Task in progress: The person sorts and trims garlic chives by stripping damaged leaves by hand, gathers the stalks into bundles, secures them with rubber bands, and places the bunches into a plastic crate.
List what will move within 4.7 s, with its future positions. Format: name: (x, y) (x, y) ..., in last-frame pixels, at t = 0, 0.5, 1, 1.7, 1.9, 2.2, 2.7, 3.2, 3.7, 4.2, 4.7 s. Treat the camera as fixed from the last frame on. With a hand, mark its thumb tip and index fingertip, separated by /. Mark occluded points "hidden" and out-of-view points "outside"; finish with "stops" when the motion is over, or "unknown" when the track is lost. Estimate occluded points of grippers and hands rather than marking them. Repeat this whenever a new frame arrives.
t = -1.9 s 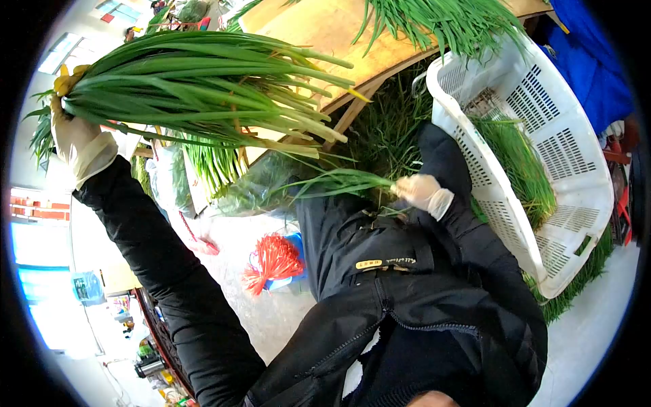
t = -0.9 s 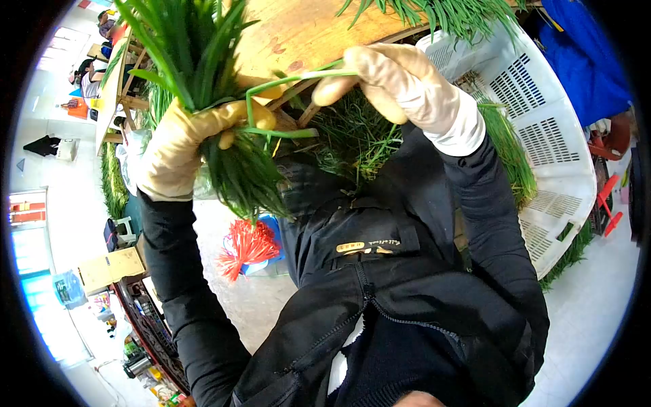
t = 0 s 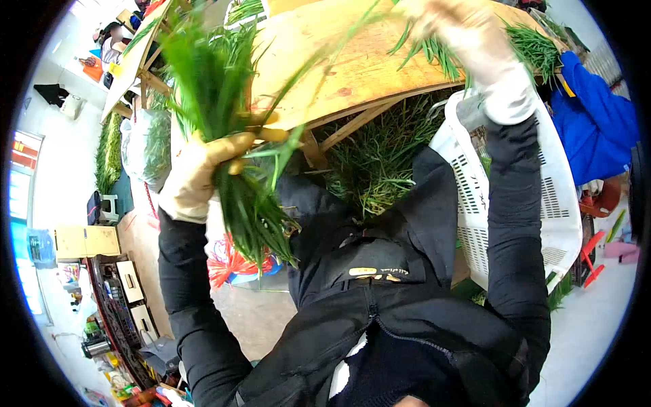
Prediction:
large bunch of garlic chives: (229, 148) (164, 245) (200, 249) (206, 239) (190, 241) (172, 234) (201, 207) (230, 208) (307, 155) (471, 143) (465, 162)
single garlic chive stalk: (356, 28) (379, 60) stops
single garlic chive stalk: hidden hidden hidden (375, 153) (392, 147) (368, 54) (363, 69) stops
left hand: (243, 137)/(254, 115) (113, 228)/(122, 214) (166, 239)/(162, 234) (179, 233)/(173, 216) (160, 232)/(158, 215) (101, 232)/(113, 223) (82, 215)/(76, 195) (110, 214)/(97, 194) (274, 65)/(285, 44) (389, 189)/(392, 156) (350, 167)/(360, 160)
right hand: (417, 16)/(406, 15) (365, 86)/(370, 77) (334, 160)/(331, 149) (368, 149)/(367, 136) (387, 143)/(375, 135) (370, 38)/(338, 23) (317, 167)/(302, 141) (356, 171)/(357, 167) (356, 202)/(349, 89) (515, 122)/(508, 70) (508, 129)/(494, 90)

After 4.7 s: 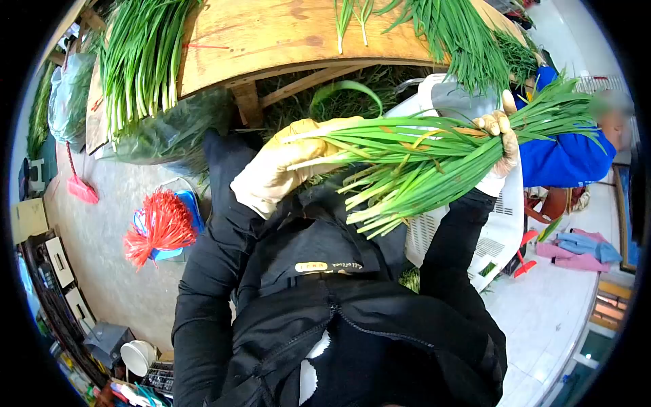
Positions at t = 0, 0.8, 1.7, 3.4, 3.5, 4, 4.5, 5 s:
large bunch of garlic chives: (453, 158) (476, 171) (463, 161) (493, 186) (495, 180) (504, 137) outside outside
single garlic chive stalk: (362, 18) (362, 18) (362, 18) (362, 18) (362, 18) outside hidden hidden
single garlic chive stalk: (341, 24) (341, 24) (341, 24) (341, 24) (341, 24) outside hidden hidden
small bunch of garlic chives: hidden hidden hidden hidden hidden hidden (240, 28) (260, 34)
left hand: (323, 142)/(333, 133) (282, 140)/(277, 143) (294, 161)/(301, 177) (300, 201)/(295, 200) (329, 165)/(330, 147) (343, 12)/outside (234, 43)/(241, 32) (263, 38)/(275, 37)
right hand: (513, 140)/(505, 95) (551, 161)/(553, 104) (526, 128)/(518, 101) (565, 179)/(564, 183) (565, 170)/(565, 169) (549, 128)/(536, 74) outside (301, 50)/(329, 4)

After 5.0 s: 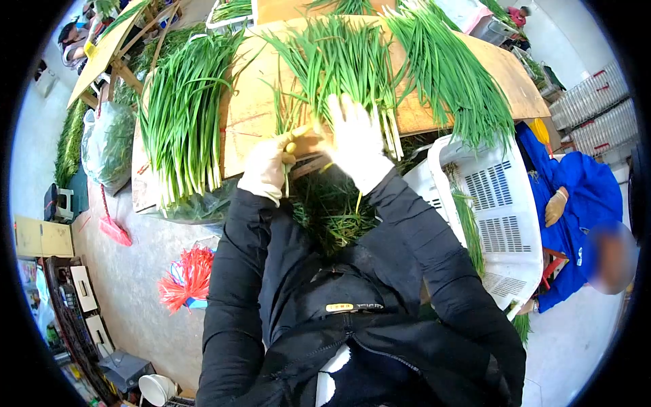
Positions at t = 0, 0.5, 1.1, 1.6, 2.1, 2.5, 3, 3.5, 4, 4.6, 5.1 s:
large bunch of garlic chives: (344, 73) (362, 70) (348, 105) stops
small bunch of garlic chives: (287, 127) (286, 153) (290, 180) (296, 185) (283, 199) (284, 197) (282, 186) (269, 204) (272, 209) (274, 211) (272, 192)
withered chive leaf: hidden hidden hidden hidden hidden (342, 18) (496, 60) (323, 222) hidden hidden hidden
left hand: (290, 132)/(299, 128) (291, 159)/(302, 149) (308, 191)/(321, 188) (316, 208)/(330, 198) (294, 218)/(314, 212) (296, 220)/(311, 213) (294, 207)/(309, 198) (277, 225)/(294, 212) (281, 238)/(298, 226) (279, 237)/(303, 223) (287, 209)/(308, 205)
right hand: (322, 139)/(340, 96) (404, 84)/(411, 82) (301, 141)/(319, 145) (321, 223)/(331, 227) (329, 83)/(319, 74) outside unknown

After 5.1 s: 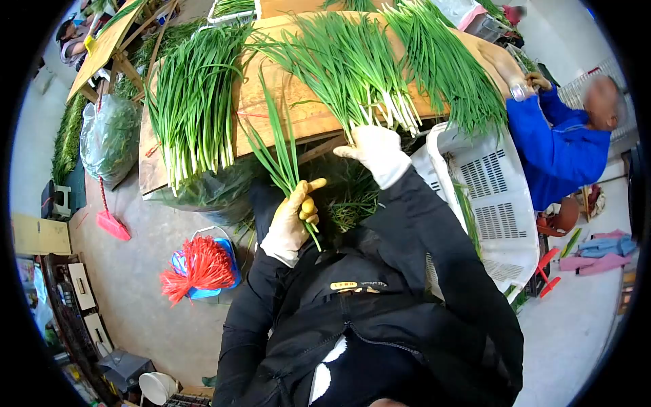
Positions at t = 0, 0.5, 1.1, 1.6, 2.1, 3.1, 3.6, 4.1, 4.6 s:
small bunch of garlic chives: (285, 168) (307, 143) (291, 142) (296, 153) (290, 141) (282, 143) (305, 161) (251, 247) (302, 140)
left hand: (299, 184)/(318, 181) (327, 161)/(336, 156) (311, 155)/(312, 154) (323, 164)/(326, 158) (318, 158)/(317, 155) (305, 160)/(316, 158) (331, 180)/(335, 172) (255, 318)/(259, 273) (334, 161)/(338, 156)
right hand: (339, 152)/(363, 146) (338, 207)/(354, 208) (367, 213)/(377, 215) (348, 194)/(342, 201) (350, 208)/(359, 209) (398, 111)/(405, 117) (330, 217)/(337, 215) (380, 105)/(381, 114) (362, 213)/(360, 211)

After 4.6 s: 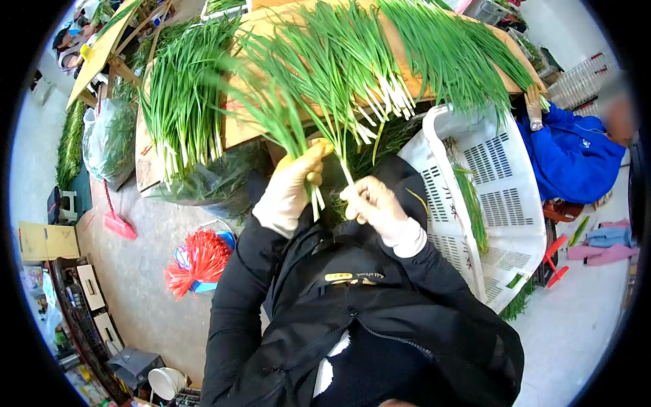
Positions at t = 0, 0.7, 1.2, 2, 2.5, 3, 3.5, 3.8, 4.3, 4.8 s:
small bunch of garlic chives: (285, 127) (303, 126) (275, 105) (259, 101) (266, 100) (299, 110) (295, 110) (284, 109) (294, 110) (297, 105)
few garlic chive stalks: hidden hidden hidden (376, 35) (360, 49) (344, 123) (346, 126) (358, 119) (357, 110) (356, 132)
left hand: (318, 147)/(324, 141) (331, 167)/(333, 164) (298, 122)/(307, 117) (275, 119)/(286, 116) (282, 119)/(292, 118) (330, 137)/(336, 137) (326, 135)/(329, 129) (315, 127)/(316, 123) (330, 127)/(333, 121) (325, 136)/(328, 129)
right hand: (350, 199)/(349, 198) (330, 172)/(326, 182) (357, 224)/(358, 214) (413, 25)/(424, 30) (422, 54)/(418, 49) (359, 181)/(364, 159) (345, 168)/(351, 174) (371, 157)/(373, 153) (375, 128)/(362, 137) (395, 141)/(389, 145)

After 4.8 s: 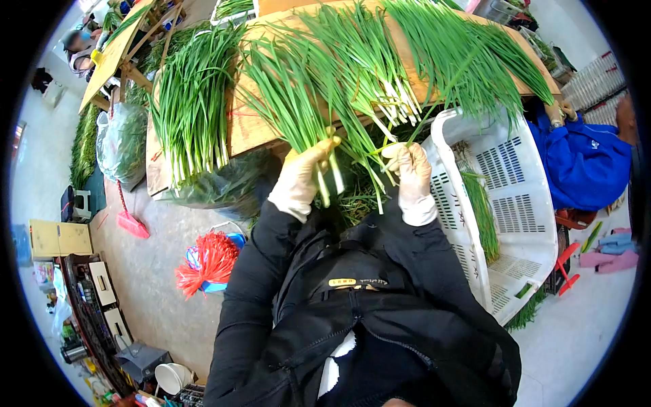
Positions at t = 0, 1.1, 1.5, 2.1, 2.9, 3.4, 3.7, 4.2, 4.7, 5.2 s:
small bunch of garlic chives: (298, 114) (292, 131) (292, 89) (302, 118) (313, 130) (242, 88) (295, 117) (281, 125) (302, 148) (252, 183)
few garlic chive stalks: (358, 140) (356, 142) (362, 97) (348, 120) (350, 144) hidden hidden hidden hidden hidden
left hand: (326, 145)/(329, 137) (324, 163)/(324, 156) (317, 113)/(324, 110) (322, 152)/(325, 147) (345, 155)/(350, 153) (274, 115)/(283, 103) (307, 135)/(325, 133) (311, 149)/(319, 145) (326, 177)/(330, 167) (262, 229)/(269, 217)
right hand: (398, 149)/(392, 153) (379, 171)/(374, 172) (392, 119)/(382, 128) (357, 147)/(358, 146) (370, 171)/(367, 168) (410, 217)/(411, 202) (377, 138)/(392, 140) (361, 171)/(362, 175) (336, 163)/(335, 166) (424, 53)/(404, 48)

